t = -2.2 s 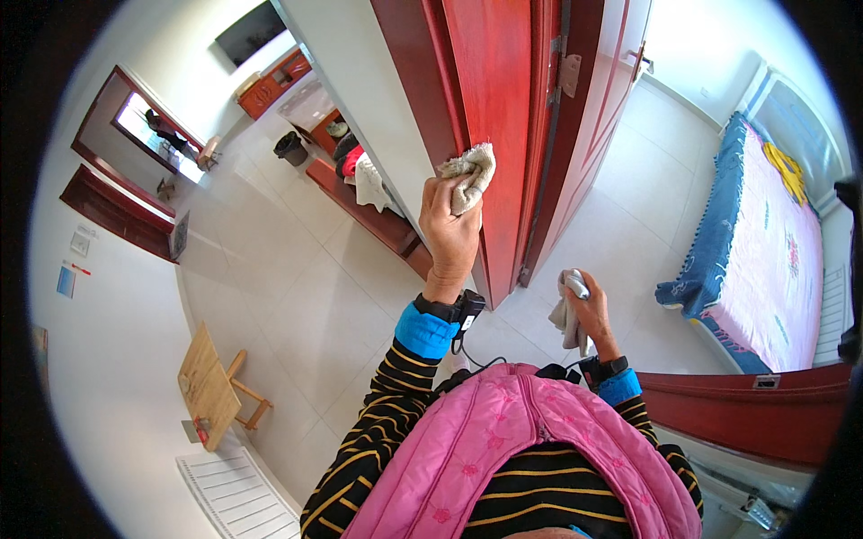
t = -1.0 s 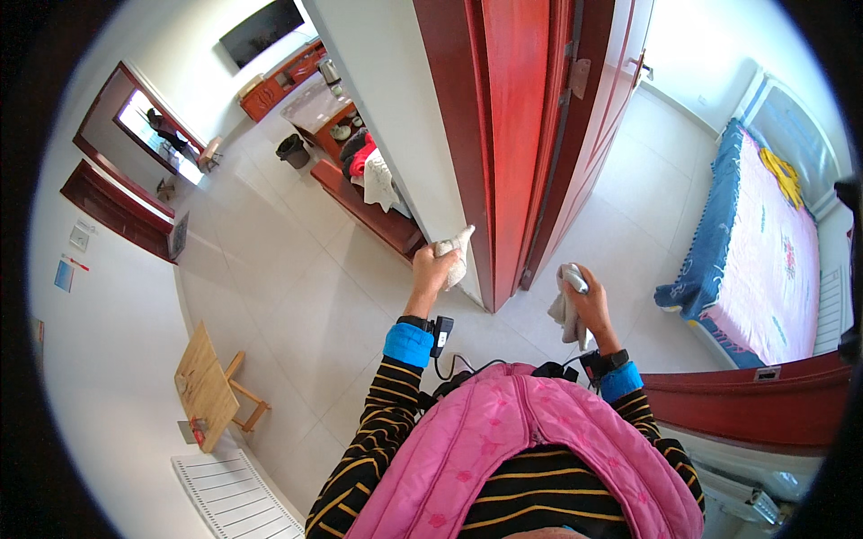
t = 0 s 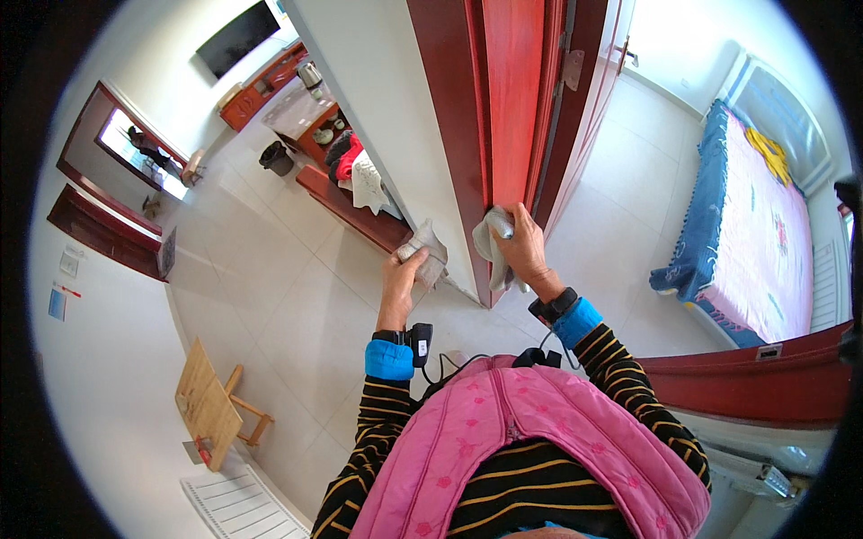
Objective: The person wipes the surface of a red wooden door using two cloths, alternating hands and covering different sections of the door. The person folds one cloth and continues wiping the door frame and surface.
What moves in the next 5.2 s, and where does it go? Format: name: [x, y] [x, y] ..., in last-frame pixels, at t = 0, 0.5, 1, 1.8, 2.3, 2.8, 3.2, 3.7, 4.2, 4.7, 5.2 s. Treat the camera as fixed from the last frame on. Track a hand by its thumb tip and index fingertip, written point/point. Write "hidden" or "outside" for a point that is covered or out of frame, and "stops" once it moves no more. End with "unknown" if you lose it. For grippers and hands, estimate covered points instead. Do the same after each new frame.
beige cloth with a thin stripe: [426, 252] [432, 252] [429, 251] [432, 246] [429, 239] [432, 245] [428, 247] [417, 250] [406, 255] [416, 252] [421, 249]
pale gray-green cloth: [495, 244] [492, 193] [492, 120] outside outside outside [492, 28] [501, 179] [506, 243] [513, 252] [539, 277]
left hand: [425, 249]/[424, 244] [431, 245]/[432, 240] [428, 245]/[430, 239] [430, 242]/[433, 236] [427, 234]/[430, 228] [430, 241]/[433, 234] [428, 243]/[430, 237] [415, 247]/[416, 241] [404, 252]/[405, 249] [413, 247]/[415, 243] [419, 243]/[422, 238]
right hand: [493, 228]/[506, 213] [496, 178]/[509, 164] [492, 104]/[514, 83] unknown

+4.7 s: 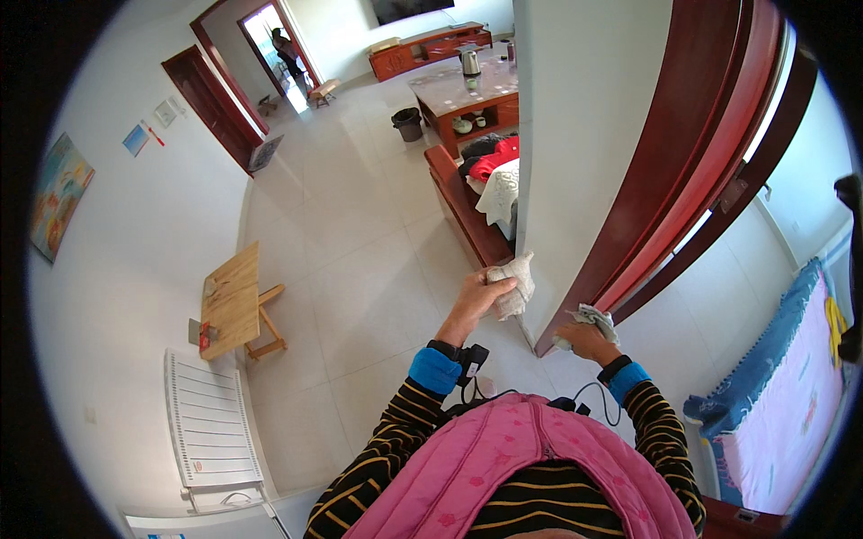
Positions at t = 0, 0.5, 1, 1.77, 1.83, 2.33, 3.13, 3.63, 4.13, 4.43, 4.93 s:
beige cloth with a thin stripe: [512, 286] [519, 286] [554, 249] [644, 164] [641, 168] [642, 162] [610, 220] [604, 250] [605, 262] stops
pale gray-green cloth: [589, 325] [599, 358] [609, 390] [615, 422] [615, 422] [608, 415] [601, 417] stops
left hand: [513, 280]/[515, 276] [522, 280]/[525, 276] [549, 241]/[552, 233] [656, 173]/[633, 153] [652, 180]/[630, 167] [662, 169]/[632, 154] [616, 235]/[604, 228] [607, 257]/[599, 256] [611, 272]/[598, 257] [607, 280]/[595, 270] [609, 275]/[603, 261]
right hand: [572, 342]/[558, 336] [589, 356]/[580, 346] [598, 378]/[597, 364] [609, 406]/[609, 398] [608, 406]/[608, 397] [601, 402]/[600, 394] [592, 406]/[593, 398] [590, 410]/[592, 401] [589, 410]/[591, 401] [588, 409]/[591, 399] [591, 415]/[592, 406]

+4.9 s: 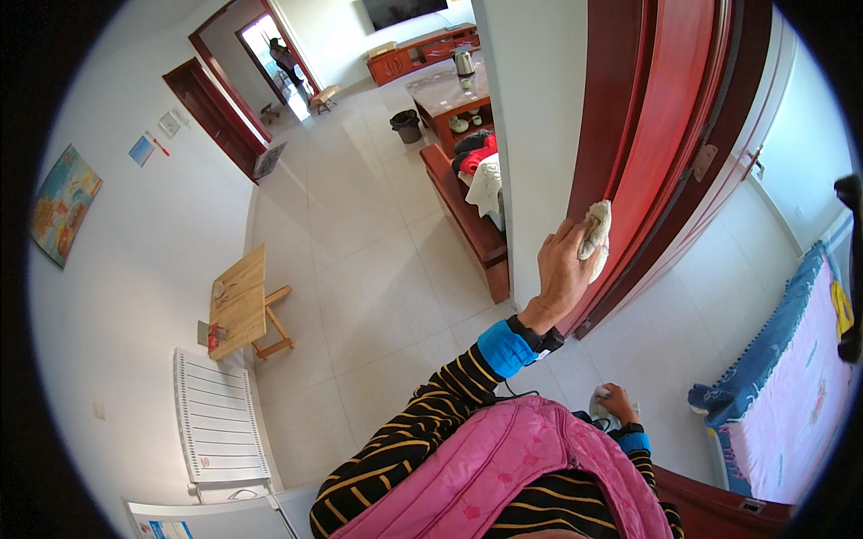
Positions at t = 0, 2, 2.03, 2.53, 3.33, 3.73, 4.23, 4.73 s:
beige cloth with a thin stripe: [596, 234] [607, 235] [607, 235] [602, 245] [590, 258] [579, 259] [585, 24] [642, 12]
left hand: [598, 243]/[590, 230] [600, 244]/[600, 219] [600, 245]/[600, 220] [596, 254]/[593, 233] [582, 265]/[583, 249] [581, 257]/[571, 255] [595, 37]/outside [640, 27]/outside

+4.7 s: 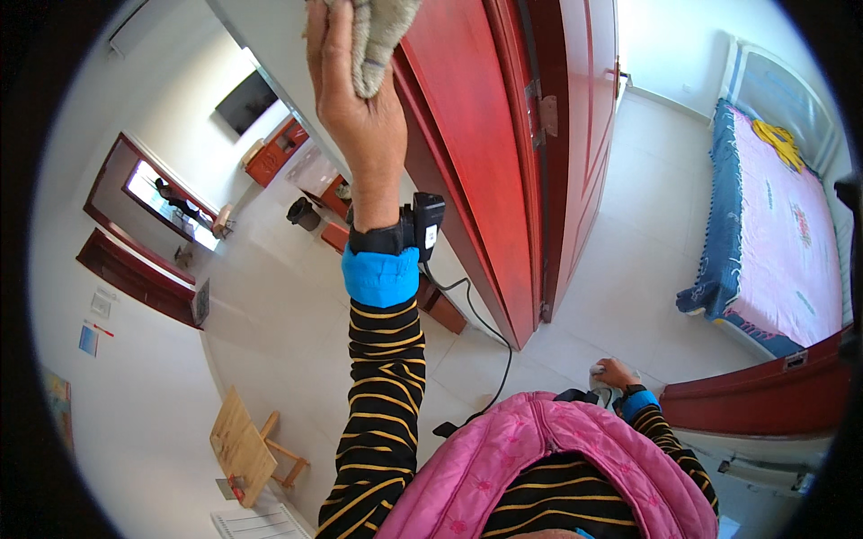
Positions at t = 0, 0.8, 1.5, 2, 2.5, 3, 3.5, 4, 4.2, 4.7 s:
beige cloth with a thin stripe: [378, 34] [458, 197] [486, 264] [493, 281] [498, 297] [484, 312] [486, 293] [470, 267] [463, 254] [445, 225]
left hand: [389, 47]/[356, 2] [459, 212]/[450, 186] [478, 269]/[484, 254] [486, 285]/[493, 273] [489, 305]/[493, 290] [476, 297]/[482, 298] [475, 278]/[480, 274] [456, 252]/[460, 243] [447, 240]/[452, 232] [426, 208]/[434, 199]

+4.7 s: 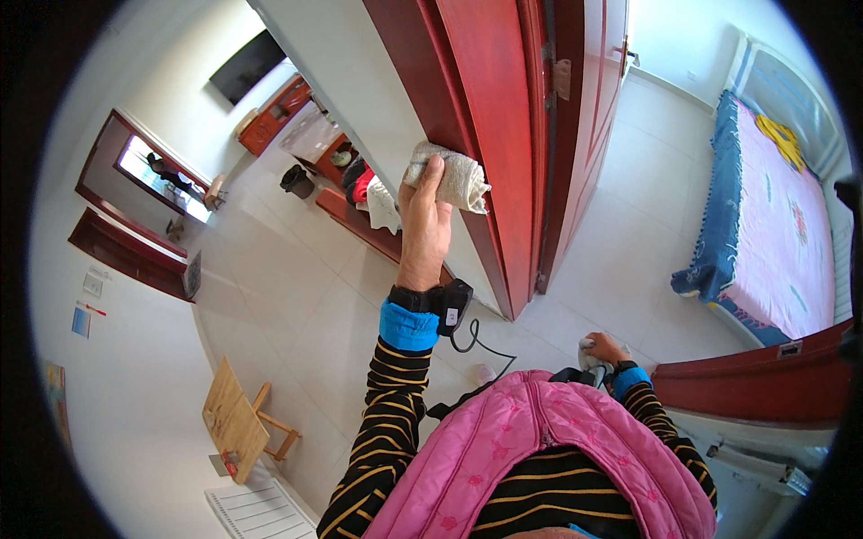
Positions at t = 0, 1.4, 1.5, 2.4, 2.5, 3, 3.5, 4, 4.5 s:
beige cloth with a thin stripe: [450, 177] [435, 94] [434, 92] [417, 64] [420, 66] [428, 141] [391, 224] [384, 239] [390, 242]
pale gray-green cloth: [593, 354] [593, 351] [593, 351] [595, 354] [594, 353] [589, 350] [584, 313] [601, 291] [597, 288]
left hand: [432, 157]/[439, 151] [433, 90]/[423, 63] [433, 88]/[422, 60] [409, 61]/[387, 31] [412, 66]/[391, 35] [419, 149]/[413, 118] [385, 227]/[385, 204] [376, 244]/[377, 222] [380, 244]/[383, 224]
right hand: [582, 351]/[583, 341] [583, 351]/[583, 342] [582, 351]/[583, 341] [586, 352]/[585, 342] [585, 351]/[585, 342] [579, 348]/[578, 339] [575, 303]/[572, 292] [604, 268]/[601, 269] [614, 266]/[603, 264]

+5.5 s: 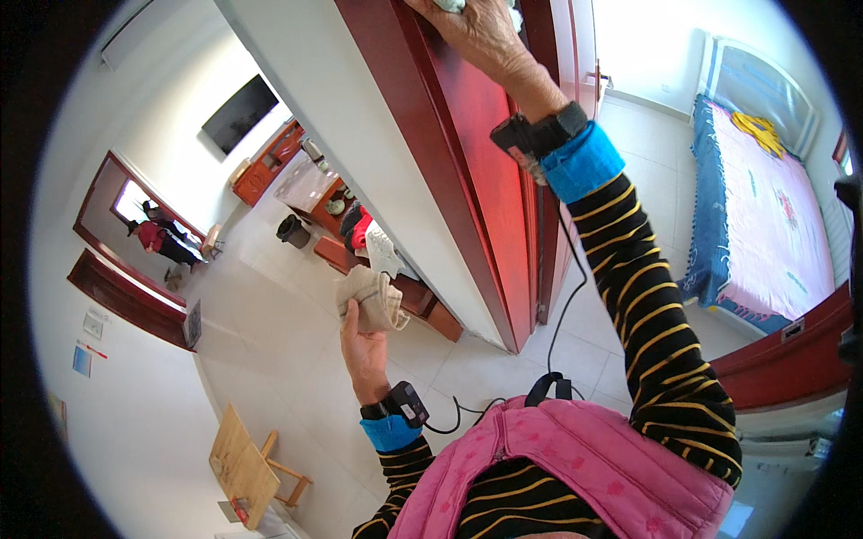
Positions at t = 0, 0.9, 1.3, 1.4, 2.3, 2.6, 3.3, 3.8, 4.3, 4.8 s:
beige cloth with a thin stripe: [371, 299] [386, 288] [390, 288] [387, 291] [400, 272] [406, 259] [434, 251] [442, 247] stops
pale gray-green cloth: [472, 8] [518, 260] [508, 129] [497, 72] [497, 196] [523, 261] [488, 106] [522, 262] [512, 314] [496, 285]
left hand: [347, 303]/[352, 284] [366, 289]/[371, 272] [368, 289]/[373, 274] [364, 290]/[369, 275] [383, 269]/[390, 258] [384, 261]/[388, 242] [421, 248]/[418, 229] [429, 241]/[426, 226] [441, 235]/[441, 228] [436, 237]/[430, 222]
right hand: outside [511, 246]/[510, 238] [509, 133]/[506, 99] [485, 88]/[482, 36] [482, 236]/[474, 201] [519, 268]/[515, 243] [474, 155]/[453, 113] [516, 277]/[514, 250] [512, 293]/[507, 290] [505, 261]/[497, 264]

